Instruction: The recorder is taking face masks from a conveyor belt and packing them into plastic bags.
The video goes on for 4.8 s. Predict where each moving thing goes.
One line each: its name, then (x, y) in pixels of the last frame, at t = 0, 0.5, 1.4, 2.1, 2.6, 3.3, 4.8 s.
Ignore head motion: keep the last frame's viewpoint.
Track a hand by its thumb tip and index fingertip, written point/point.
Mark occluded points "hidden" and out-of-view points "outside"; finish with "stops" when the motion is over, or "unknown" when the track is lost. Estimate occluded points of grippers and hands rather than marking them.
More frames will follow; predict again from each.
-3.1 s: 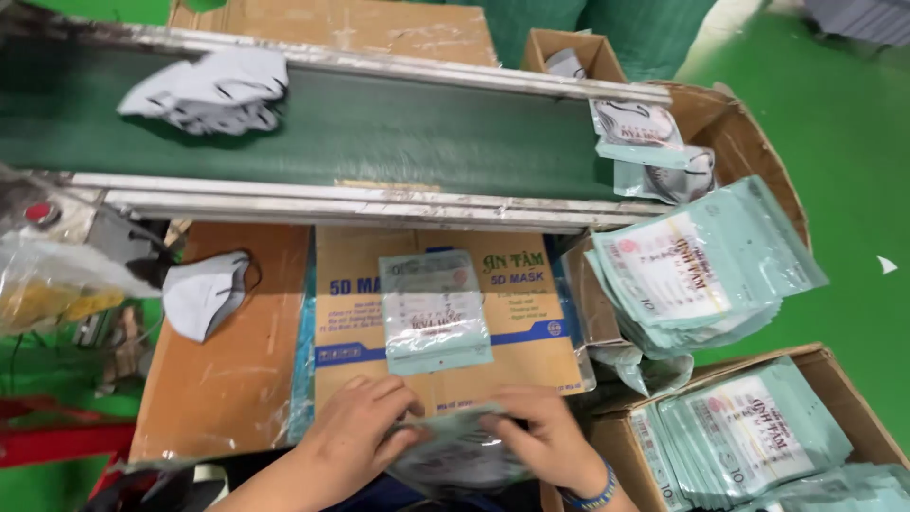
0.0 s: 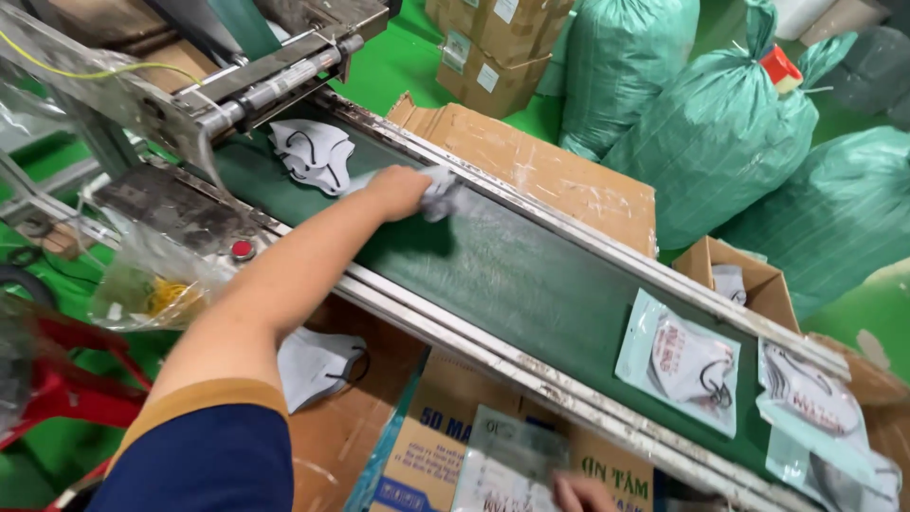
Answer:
stack of grey masks: (419, 192) (461, 482) outside outside outside outside outside
teal plastic mask bag: (509, 464) (509, 464) (509, 464) (509, 464) (509, 464) (515, 481) outside
left hand: (423, 204)/(425, 194) (441, 495)/(433, 424) outside/(362, 443) outside outside outside outside

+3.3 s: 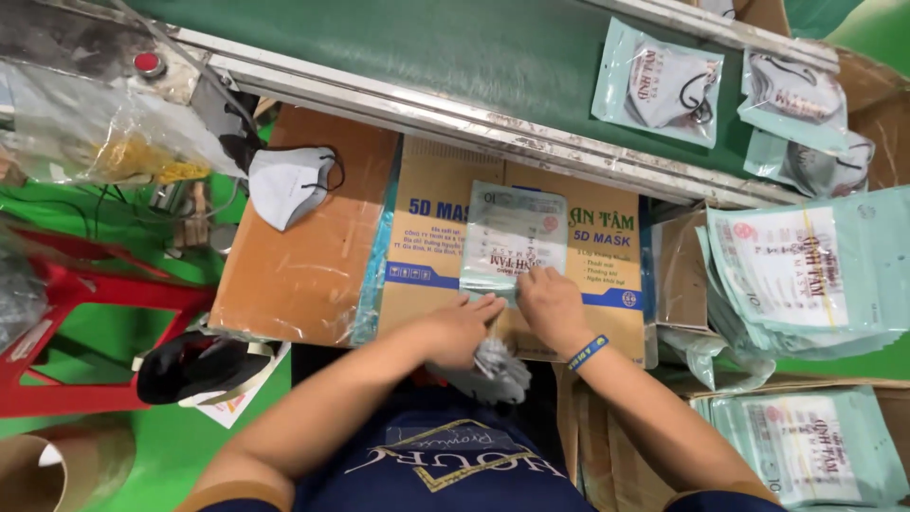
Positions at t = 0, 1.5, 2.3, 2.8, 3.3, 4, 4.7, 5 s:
stack of grey masks: (486, 370) (424, 276) hidden hidden hidden hidden hidden hidden
teal plastic mask bag: (513, 242) (521, 276) (527, 250) hidden hidden (659, 103) stops
bundle of empty teal bags: (808, 273) (808, 273) hidden hidden hidden (790, 269) (814, 254) (798, 284)
left hand: (473, 365)/(487, 323) (413, 282)/(439, 237) (481, 299)/(491, 297) unknown
right hand: (524, 301)/(525, 288) (535, 275)/(528, 251) (506, 276)/(504, 260) unknown

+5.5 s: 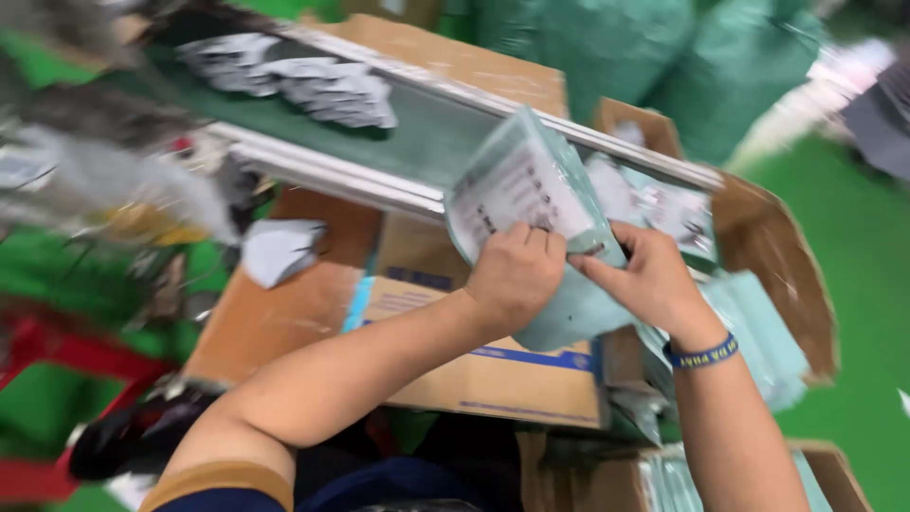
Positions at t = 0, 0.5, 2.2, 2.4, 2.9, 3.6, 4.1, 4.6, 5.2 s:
bundle of empty teal bags: (537, 228) (500, 285) (479, 292) stops
stack of grey masks: (336, 91) (336, 91) (350, 109) (343, 113) (412, 184) (303, 349) (297, 374) (324, 327) (321, 333)
left hand: (547, 261)/(547, 249) (211, 207)/(203, 207) (334, 133)/(366, 80) (337, 139)/(373, 95) (419, 178)/(411, 116) (301, 335)/(314, 310) (298, 328)/(306, 331) (309, 440)/(331, 376) (326, 341)/(333, 327)
right hand: (578, 264)/(578, 251) (547, 308)/(541, 293) (583, 351)/(592, 331) (578, 338)/(588, 320) (434, 297)/(477, 228) (339, 373)/(349, 308) (341, 381)/(341, 349) (342, 382)/(343, 344) (496, 313)/(488, 297)

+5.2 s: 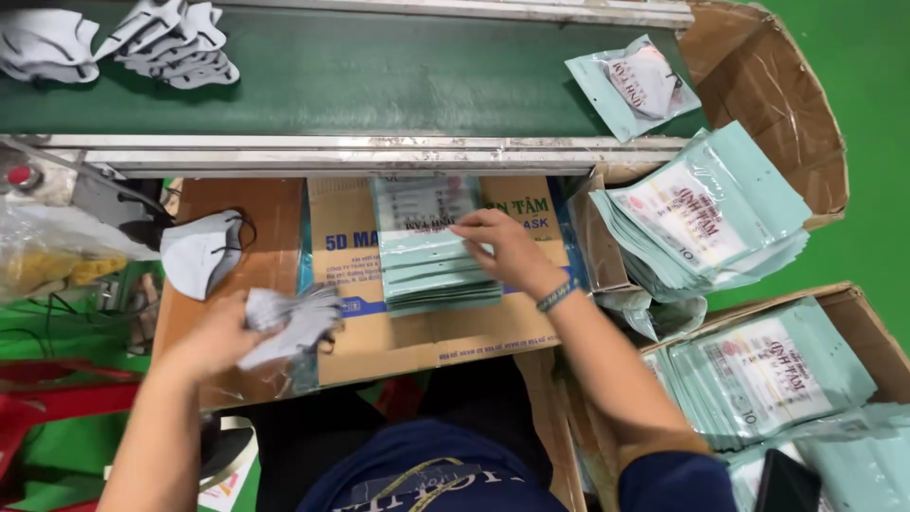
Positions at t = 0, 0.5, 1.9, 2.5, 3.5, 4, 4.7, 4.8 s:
stack of grey masks: (291, 323) (439, 340) (435, 260) hidden hidden hidden hidden hidden
teal plastic mask bag: (429, 228) (431, 232) (427, 266) (455, 362) (454, 74) stops
stack of grey masks: (173, 43) (173, 43) (173, 43) (173, 43) (188, 41) (314, 243) (307, 362) (310, 318)
left hand: (288, 339)/(294, 319) (428, 344)/(431, 302) (410, 297)/(431, 283) (430, 351)/(416, 327) (226, 74)/(228, 37) (322, 289)/(281, 214) (304, 349)/(290, 312) (299, 341)/(278, 303)
right hand: (465, 255)/(452, 240) (453, 263)/(455, 260) (417, 328)/(399, 295) (473, 330)/(464, 313) (593, 244)/(592, 235) (338, 295)/(341, 242) (336, 363)/(311, 323) (338, 341)/(322, 308)

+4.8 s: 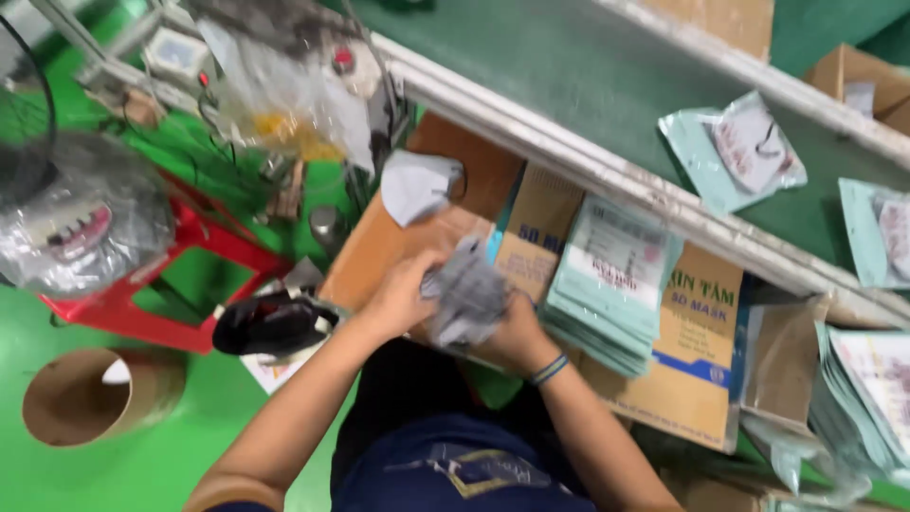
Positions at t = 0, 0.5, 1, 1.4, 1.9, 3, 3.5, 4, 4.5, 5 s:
stack of grey masks: (466, 294) (451, 312) (573, 377) (600, 298) (605, 294) hidden hidden hidden hidden hidden
teal plastic mask bag: hidden (605, 276) (599, 264) (634, 303) (664, 301) (583, 377) (755, 187) stops
stack of grey masks: (492, 9) (492, 9) (492, 9) (492, 9) (492, 9) (492, 9) (492, 9) (497, 14) (504, 263) (434, 292)
left hand: (440, 307)/(440, 267) (448, 324)/(462, 303) (564, 378)/(567, 352) (572, 300)/(589, 285) (577, 310)/(585, 300) (558, 368)/(562, 365) (553, 81)/(591, 14) (489, 40)/(502, 14) (472, 294)/(463, 190) (424, 313)/(427, 262)
right hand: (469, 325)/(470, 289) (610, 318)/(607, 302) (604, 305)/(609, 291) (650, 288)/(630, 277) (587, 320)/(605, 281) unknown

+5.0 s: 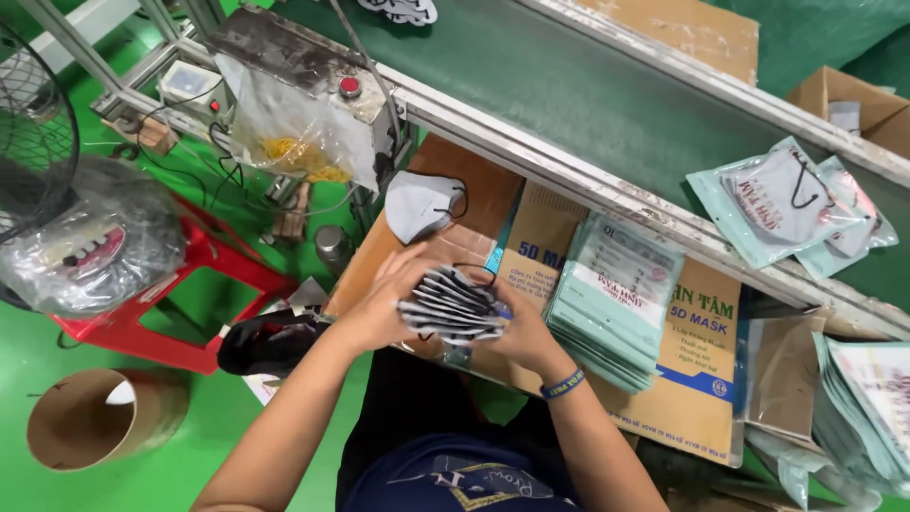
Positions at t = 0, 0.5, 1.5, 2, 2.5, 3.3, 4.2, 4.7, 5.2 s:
stack of grey masks: (455, 303) (460, 317) (567, 376) (594, 403) (646, 314) hidden hidden hidden hidden
teal plastic mask bag: hidden hidden (598, 281) (605, 284) (656, 307) (598, 378) (589, 442) (708, 151) (679, 148)
stack of grey masks: (401, 10) (401, 10) (401, 10) (401, 10) (401, 10) (401, 10) (401, 10) (401, 10) (497, 44)
left hand: (439, 324)/(443, 274) (440, 335)/(451, 281) (517, 372)/(552, 318) (574, 387)/(574, 354) (587, 298)/(601, 283) (581, 409)/(609, 379) (615, 442)/(605, 424) (657, 119)/(645, 68) (498, 71)/(519, 63)
right hand: (464, 342)/(472, 278) (470, 351)/(471, 288) (609, 330)/(615, 323) (617, 314)/(622, 302) (656, 295)/(645, 285) (573, 408)/(587, 368) (662, 437)/(659, 421) unknown

